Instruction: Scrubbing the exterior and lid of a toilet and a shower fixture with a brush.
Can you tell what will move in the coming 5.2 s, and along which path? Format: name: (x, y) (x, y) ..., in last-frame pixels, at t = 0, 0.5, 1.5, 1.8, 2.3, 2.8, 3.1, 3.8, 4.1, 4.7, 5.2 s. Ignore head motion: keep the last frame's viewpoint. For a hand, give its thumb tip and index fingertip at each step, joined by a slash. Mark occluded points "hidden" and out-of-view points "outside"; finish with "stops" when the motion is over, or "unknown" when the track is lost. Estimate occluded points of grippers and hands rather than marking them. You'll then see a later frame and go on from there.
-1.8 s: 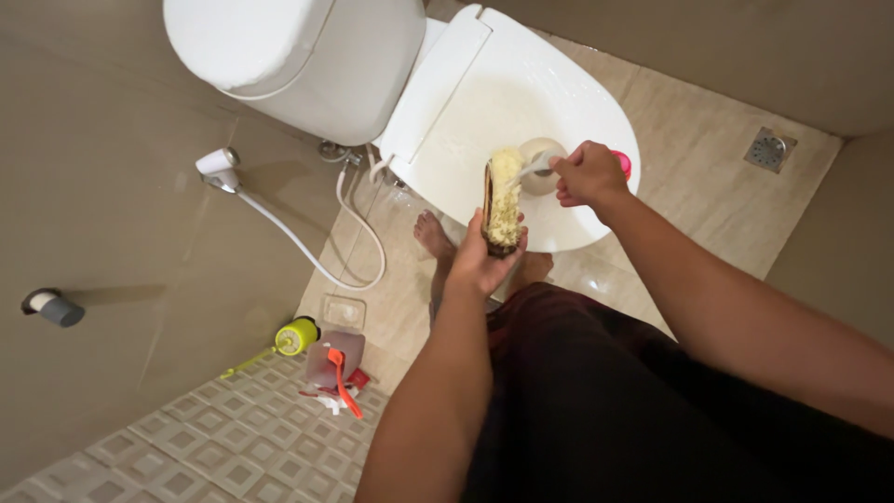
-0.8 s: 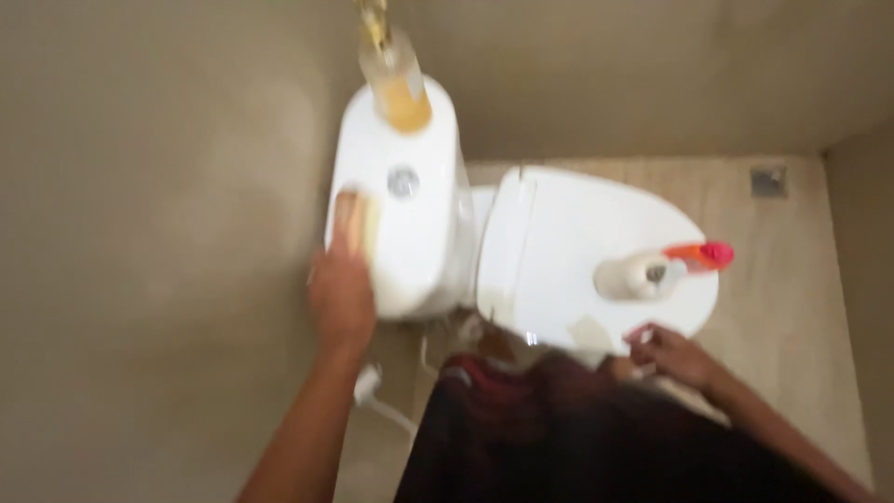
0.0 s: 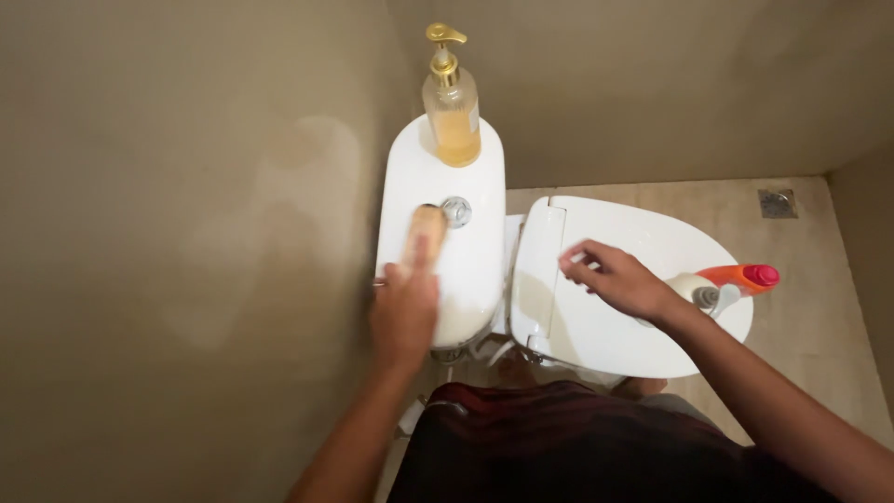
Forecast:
wooden scrub brush: (423, 243) (394, 219) (441, 187) (411, 165) (459, 185) (433, 172) (436, 170) (442, 167) (475, 188) (400, 203) (392, 146)
clear soap bottle with gold pump: (451, 109) (469, 106) (605, 235) (692, 324) (660, 343) (628, 286) (629, 261) (621, 266) (625, 250) stops
left hand: (432, 242)/(407, 197) (425, 245)/(396, 207) (455, 222)/(437, 175) (440, 192)/(414, 156) (463, 221)/(444, 178) (446, 204)/(432, 162) (462, 187)/(449, 163) (449, 199)/(440, 155) (474, 222)/(470, 180) (425, 230)/(404, 191) (424, 172)/(406, 136)
right hand: (568, 261)/(565, 264) (444, 113)/(473, 41) (631, 203)/(621, 207) (683, 294)/(675, 299) (663, 322)/(653, 319) (638, 267)/(632, 267) (642, 245)/(645, 240) (625, 260)/(655, 268) (622, 261)/(644, 263) (565, 247)/(574, 229) (587, 249)/(591, 236)

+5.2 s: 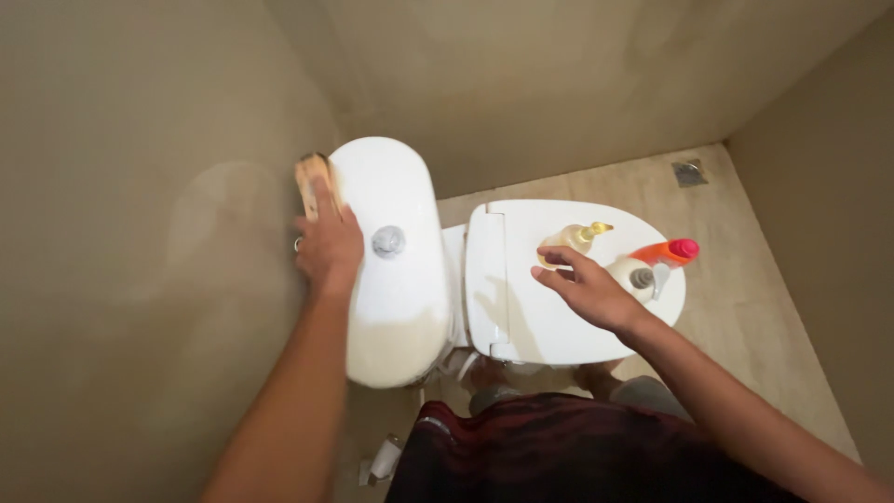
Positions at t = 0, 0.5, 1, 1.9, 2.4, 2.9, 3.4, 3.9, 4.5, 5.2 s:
wooden scrub brush: (320, 190) (355, 243) (384, 334) (449, 324) (458, 263) (465, 290) (303, 175) (318, 154) (364, 155) (387, 214)
left hand: (359, 212)/(333, 177) (405, 303)/(372, 264) (406, 368)/(373, 331) (432, 355)/(455, 314) (439, 277)/(459, 265) (440, 298)/(459, 283) (346, 190)/(308, 157) (354, 167)/(331, 133) (385, 180)/(364, 141) (406, 256)/(372, 217)
right hand: (536, 271)/(539, 253) (540, 272)/(541, 256) (440, 299)/(435, 275) (583, 309)/(570, 284) (576, 329)/(563, 306) (575, 328)/(561, 311) (588, 344)/(576, 330) (584, 352)/(571, 339) (565, 364)/(553, 349) (540, 340)/(529, 328)

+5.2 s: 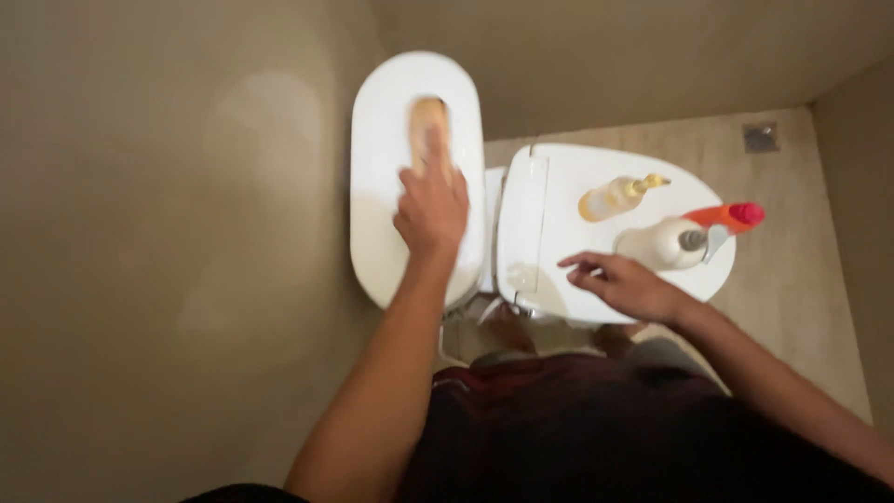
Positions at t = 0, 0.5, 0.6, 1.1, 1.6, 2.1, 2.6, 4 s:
wooden scrub brush: (430, 137) (445, 233) (393, 265) (341, 301) (332, 158) (361, 204) (366, 236) (454, 207)
left hand: (445, 183)/(414, 139) (452, 256)/(418, 213) (435, 290)/(399, 250) (377, 315)/(333, 286) (365, 179)/(329, 149) (397, 226)/(358, 194) (408, 228)/(377, 191) (500, 276)/(454, 229)
right hand: (572, 277)/(561, 268) (556, 289)/(544, 280) (550, 293)/(540, 285) (543, 294)/(531, 288) (559, 305)/(547, 297) (568, 290)/(556, 283) (603, 308)/(589, 298) (451, 205)/(460, 173)

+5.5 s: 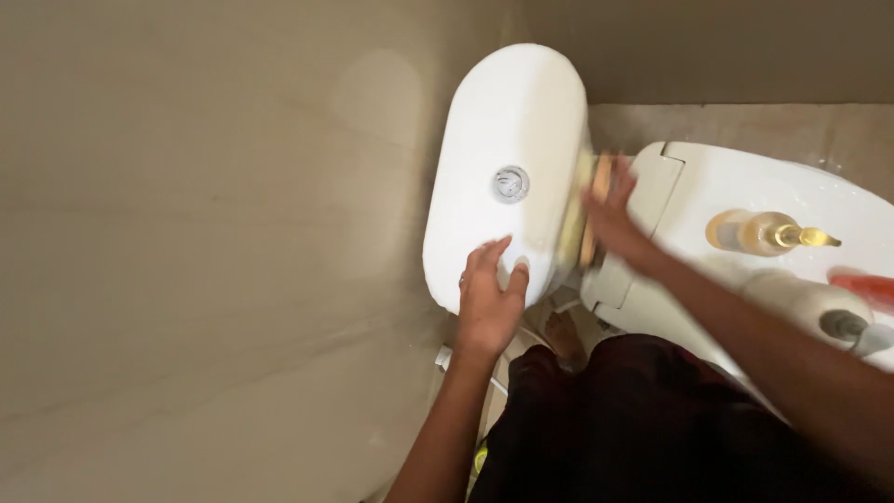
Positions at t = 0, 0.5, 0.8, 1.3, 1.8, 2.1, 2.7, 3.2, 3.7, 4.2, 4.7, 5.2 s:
wooden scrub brush: (587, 210) (583, 255) (618, 127) (554, 212) (669, 209) (600, 168) (523, 146) (636, 115) (630, 124) (573, 16) (653, 155) (735, 247)
left hand: (523, 266)/(506, 239) (518, 273)/(505, 249) (516, 283)/(505, 257) (566, 265)/(535, 229) (654, 245)/(635, 190) (625, 221)/(594, 173) (542, 188)/(503, 147) (618, 160)/(615, 98) (621, 165)/(625, 99) (590, 21)/(567, 1) (643, 206)/(634, 151) (720, 284)/(730, 241)
right hand: (587, 185)/(627, 158) (589, 203)/(620, 183) (609, 116)/(652, 73) (554, 210)/(567, 169) (856, 340)/(825, 305) outside (875, 396)/(838, 368) (862, 370)/(828, 344) (871, 371)/(834, 345) (882, 393)/(846, 370) (857, 346)/(822, 326) (846, 290)/(832, 267)

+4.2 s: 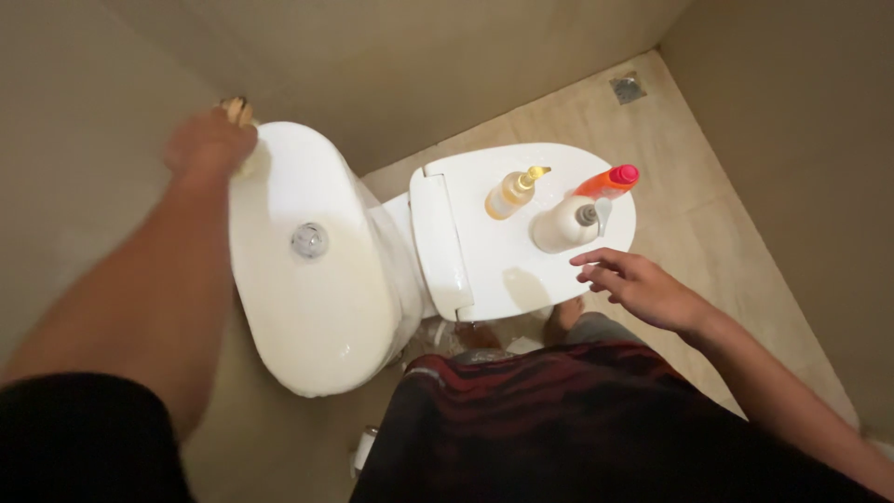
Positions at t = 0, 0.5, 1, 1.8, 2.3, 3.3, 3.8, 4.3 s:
wooden scrub brush: (242, 129) (358, 198) (491, 221) (499, 206) (485, 319) (558, 350) (547, 322) (366, 346)
left hand: (255, 127)/(232, 119) (379, 237)/(344, 202) (501, 252)/(484, 219) (492, 240)/(493, 206) (496, 314)/(475, 284) (526, 277)/(507, 246) (551, 351)/(540, 310) (399, 368)/(343, 350)
right hand: (589, 270)/(572, 267) (557, 249)/(541, 247) (534, 216)/(524, 205) (528, 216)/(517, 208) (527, 226)/(510, 220) (601, 282)/(583, 275) (613, 274)/(589, 271) (636, 287)/(611, 282)

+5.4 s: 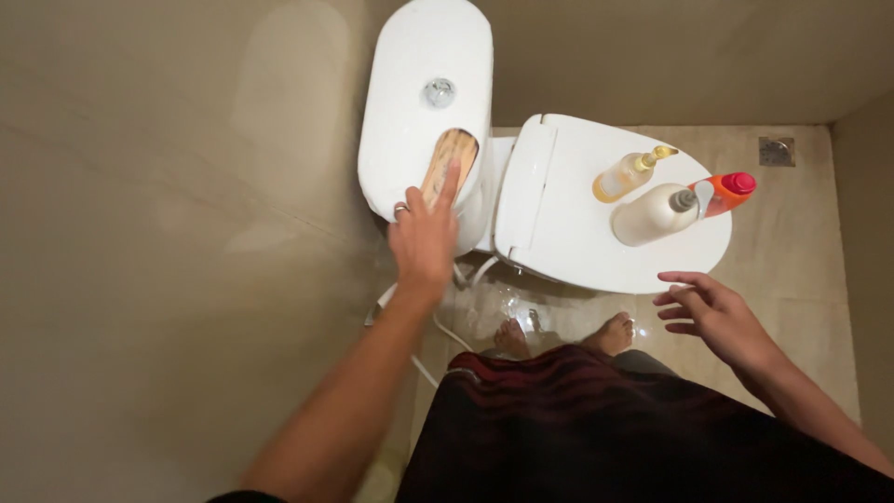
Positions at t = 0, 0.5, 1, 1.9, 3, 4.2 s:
wooden scrub brush: (447, 170) (459, 231) (449, 229) (383, 235) (463, 168) (448, 136)
left hand: (447, 221)/(453, 166) (428, 273)/(474, 239) (415, 277)/(455, 236) (390, 242)/(363, 250) (483, 176)/(436, 165) (435, 150)/(451, 127)
right hand: (681, 288)/(662, 280) (664, 282)/(646, 272) (651, 272)/(636, 263) (580, 245)/(563, 238) (606, 246)/(590, 236) (524, 207)/(515, 201)

